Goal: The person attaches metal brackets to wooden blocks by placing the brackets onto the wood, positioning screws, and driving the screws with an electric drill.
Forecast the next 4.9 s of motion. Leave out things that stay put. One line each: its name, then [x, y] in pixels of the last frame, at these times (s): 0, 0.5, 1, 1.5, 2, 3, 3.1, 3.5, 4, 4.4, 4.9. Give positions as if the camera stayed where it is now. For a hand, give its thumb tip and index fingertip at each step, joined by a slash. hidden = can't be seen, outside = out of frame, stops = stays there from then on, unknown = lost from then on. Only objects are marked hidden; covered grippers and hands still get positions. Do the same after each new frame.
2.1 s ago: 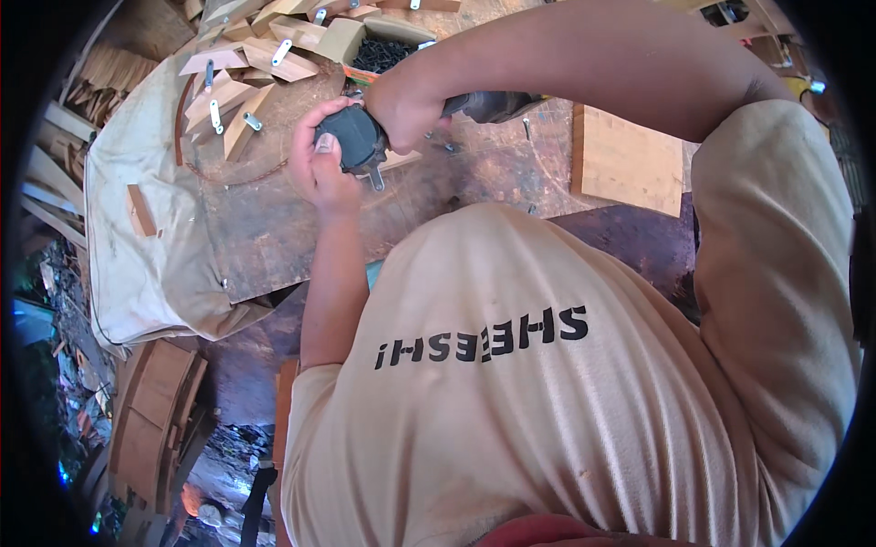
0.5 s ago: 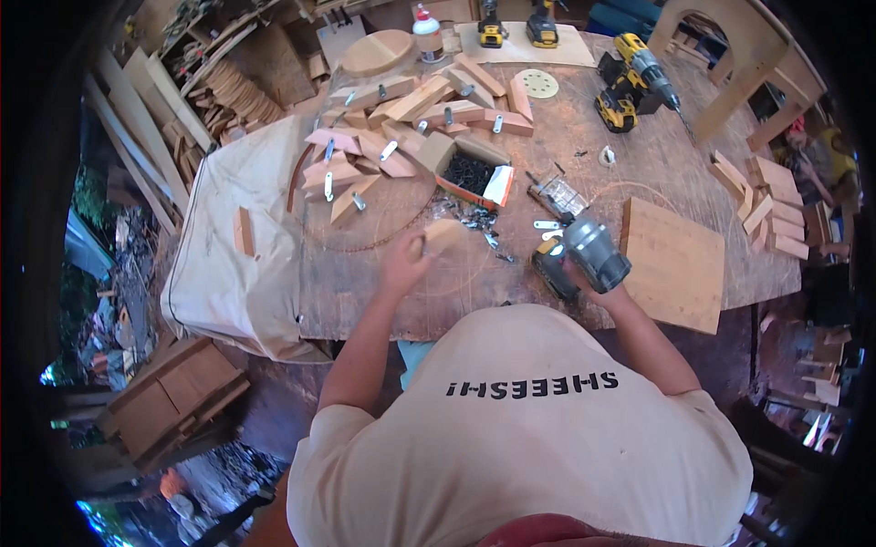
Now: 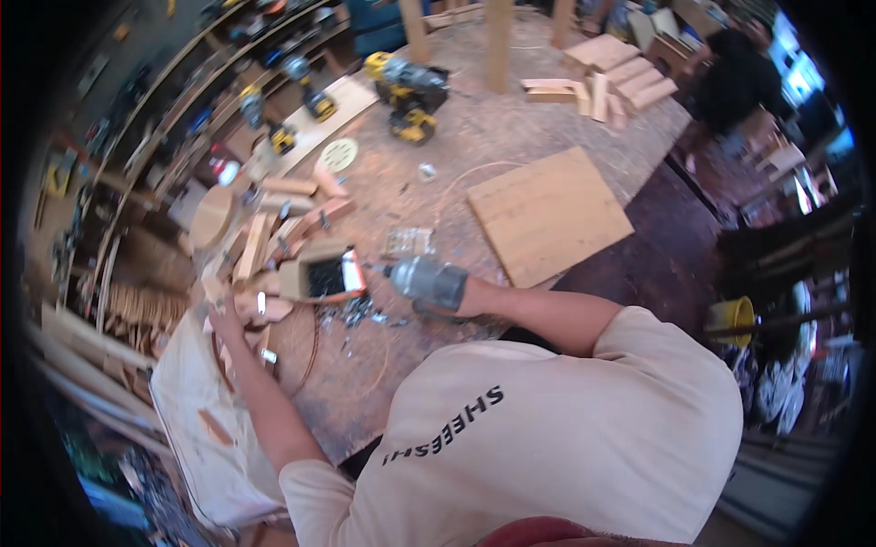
angled wooden block with bracket: [215, 286] [221, 304] stops
angled wooden block: [550, 96] [550, 96] [550, 96] [550, 96] [550, 96] [534, 105] [531, 111] [561, 125] [415, 454] [385, 405] [379, 358]
left hand: [228, 296]/[210, 300] [288, 347]/[274, 335] [399, 402]/[387, 388] [411, 414]/[402, 402] [447, 428]/[440, 419] [513, 352]/[505, 345] [509, 357]/[502, 351] [472, 370]/[467, 360] [410, 435]/[405, 412] [390, 389]/[372, 378] [373, 356]/[365, 338]
right hand: [424, 305]/[410, 288] [428, 309]/[414, 287] [427, 305]/[410, 287] [418, 298]/[405, 273] [470, 238]/[460, 217] [542, 104]/[542, 97] [537, 114]/[540, 105] [562, 130]/[543, 124] [426, 438]/[411, 432] [464, 369]/[455, 361] [485, 325]/[477, 321]

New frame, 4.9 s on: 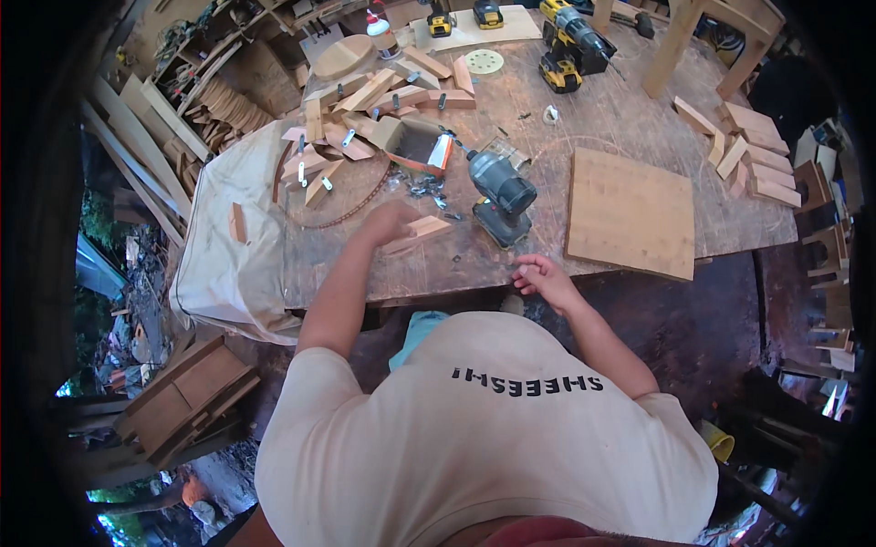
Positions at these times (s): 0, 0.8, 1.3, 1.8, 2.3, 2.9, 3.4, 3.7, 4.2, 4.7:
small black screw: hidden hidden hidden hidden hidden [417, 136] hidden hidden hidden [425, 191]
left hand: [412, 233]/[415, 215] [418, 142]/[412, 139] [422, 149]/[422, 147] [427, 144]/[423, 139] [420, 131]/[418, 133] [420, 137]/[417, 138] [432, 150]/[428, 148] [420, 146]/[420, 144] [414, 171]/[418, 170] [420, 190]/[429, 187]
right hand: [522, 265]/[517, 259] [540, 248]/[537, 246] [551, 241]/[547, 240] stops

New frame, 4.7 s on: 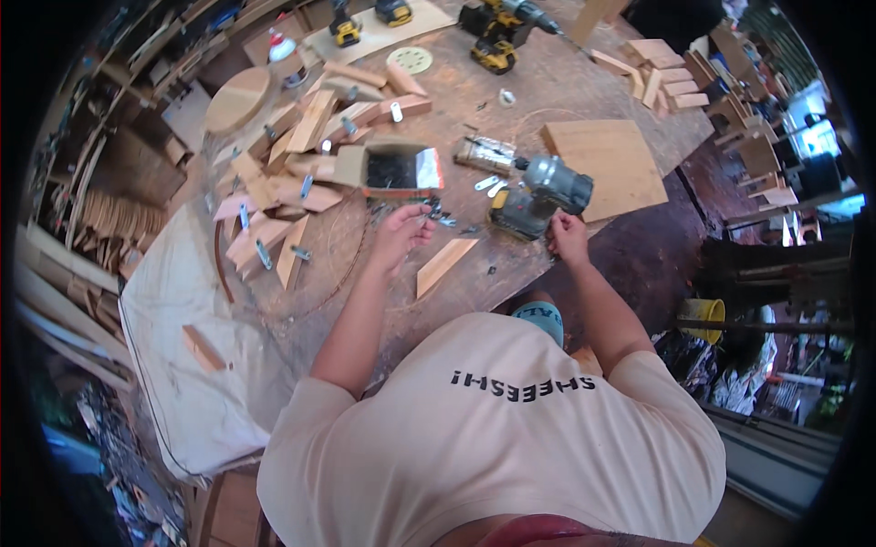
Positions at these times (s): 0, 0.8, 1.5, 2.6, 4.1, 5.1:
small flat metal bracket: hidden hidden [468, 187] [476, 266] [475, 246] [463, 250]
small black screw: [426, 215] hidden hidden hidden [474, 234] hidden
left hand: [421, 216]/[427, 209] [490, 186]/[485, 177] [464, 191]/[453, 188] [473, 264]/[476, 271] [470, 257]/[462, 265] [457, 242]/[459, 259]
right hand: [553, 213]/[550, 218] [555, 218]/[552, 222] [546, 213]/[542, 216] [481, 255]/[481, 246] [487, 239]/[489, 232] [470, 272]/[473, 267]

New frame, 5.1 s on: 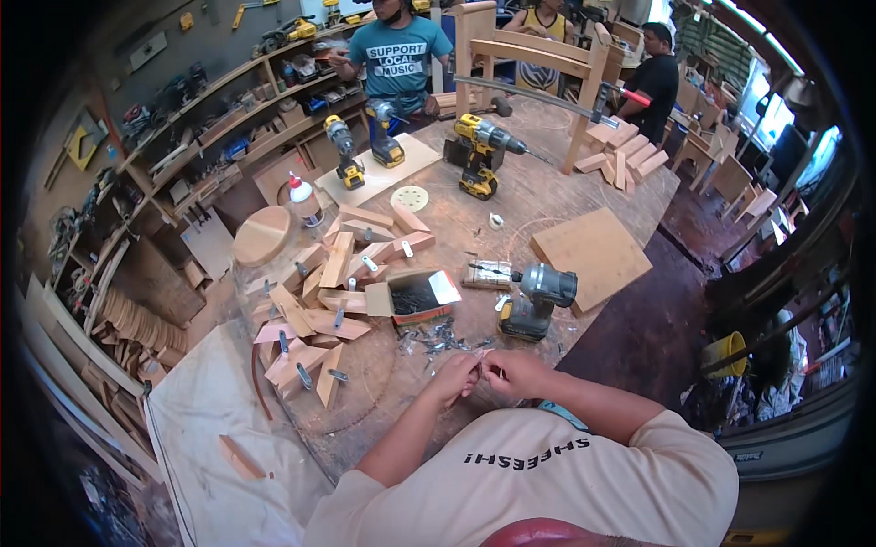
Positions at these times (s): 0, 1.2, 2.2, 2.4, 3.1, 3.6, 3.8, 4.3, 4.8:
small flat metal bracket: [482, 356] [451, 360] [447, 366] [464, 364] [479, 380] stops
left hand: [475, 351]/[480, 365] [445, 352]/[449, 362] [442, 363]/[447, 370] [461, 365]/[467, 366] [468, 376]/[460, 355] [468, 382]/[461, 361] [468, 381]/[461, 360] [466, 374]/[463, 360] [465, 368]/[469, 357]
right hand: [491, 372]/[492, 368] [479, 330]/[482, 329] [465, 354]/[468, 353] [466, 370]/[467, 368] [483, 379]/[488, 387] [481, 379]/[484, 387] [477, 378]/[482, 387] [471, 374]/[476, 385] [477, 376]/[485, 392]

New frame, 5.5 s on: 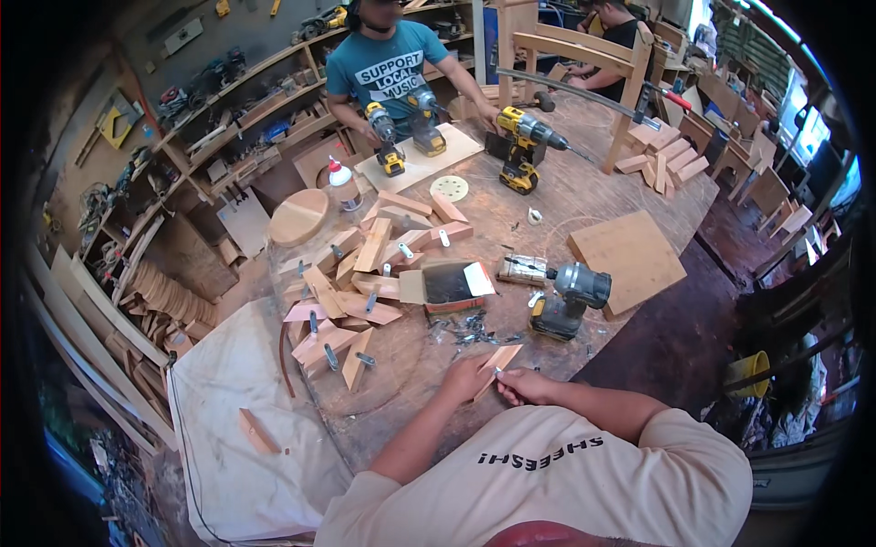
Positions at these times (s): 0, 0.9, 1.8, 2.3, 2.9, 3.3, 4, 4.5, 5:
angled wooden block: [494, 368] [492, 365] [488, 369] [486, 373] [487, 376] [486, 370] [489, 347] [494, 347] [491, 358]
small flat metal bracket: [500, 373] [494, 375] hidden hidden hidden hidden [494, 355] [497, 351] [493, 366]
left hand: [491, 365]/[493, 352] [491, 370]/[478, 362] [493, 376]/[485, 358] [493, 379]/[482, 359] [492, 384]/[484, 361] [492, 378]/[483, 359] [482, 349]/[481, 350] [488, 355]/[489, 347] [487, 366]/[485, 358]
right hand: [498, 370]/[502, 388] [495, 377]/[490, 378] [497, 378]/[494, 351] [497, 379]/[497, 357] [496, 383]/[498, 363] [495, 379]/[495, 358] [497, 351]/[498, 367] [503, 348]/[502, 366] [495, 362]/[497, 376]

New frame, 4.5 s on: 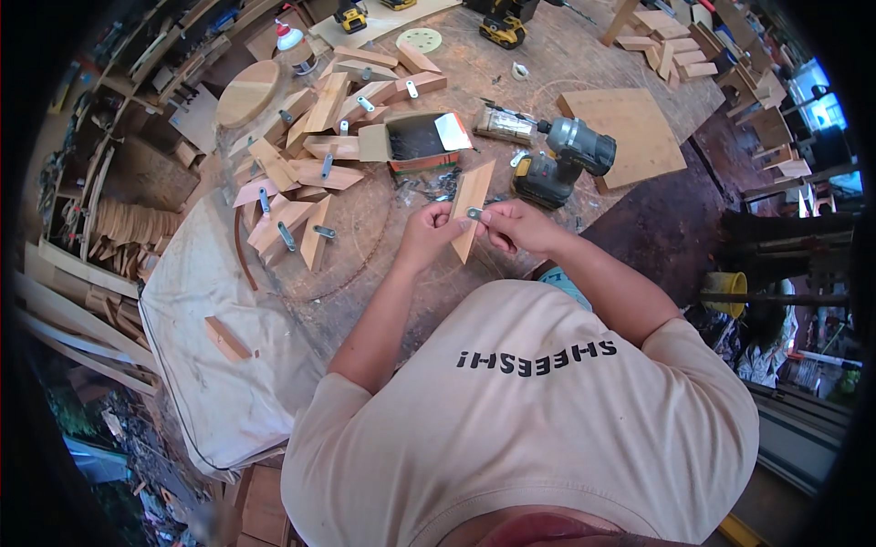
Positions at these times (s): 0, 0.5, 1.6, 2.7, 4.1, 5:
angled wooden block: [471, 209] [468, 222] [462, 230] [463, 240] [462, 244] [465, 247]
small flat metal bracket: [475, 215] [470, 232] [467, 241] [471, 249] hidden [472, 257]
left hand: [465, 219]/[465, 209] [464, 232]/[460, 223] [459, 234]/[446, 227] [470, 246]/[459, 234] [470, 249]/[465, 241] [473, 251]/[469, 245]
right hand: [482, 211]/[481, 232] [472, 227]/[475, 244] [469, 248]/[469, 251] [467, 249]/[474, 256] unknown

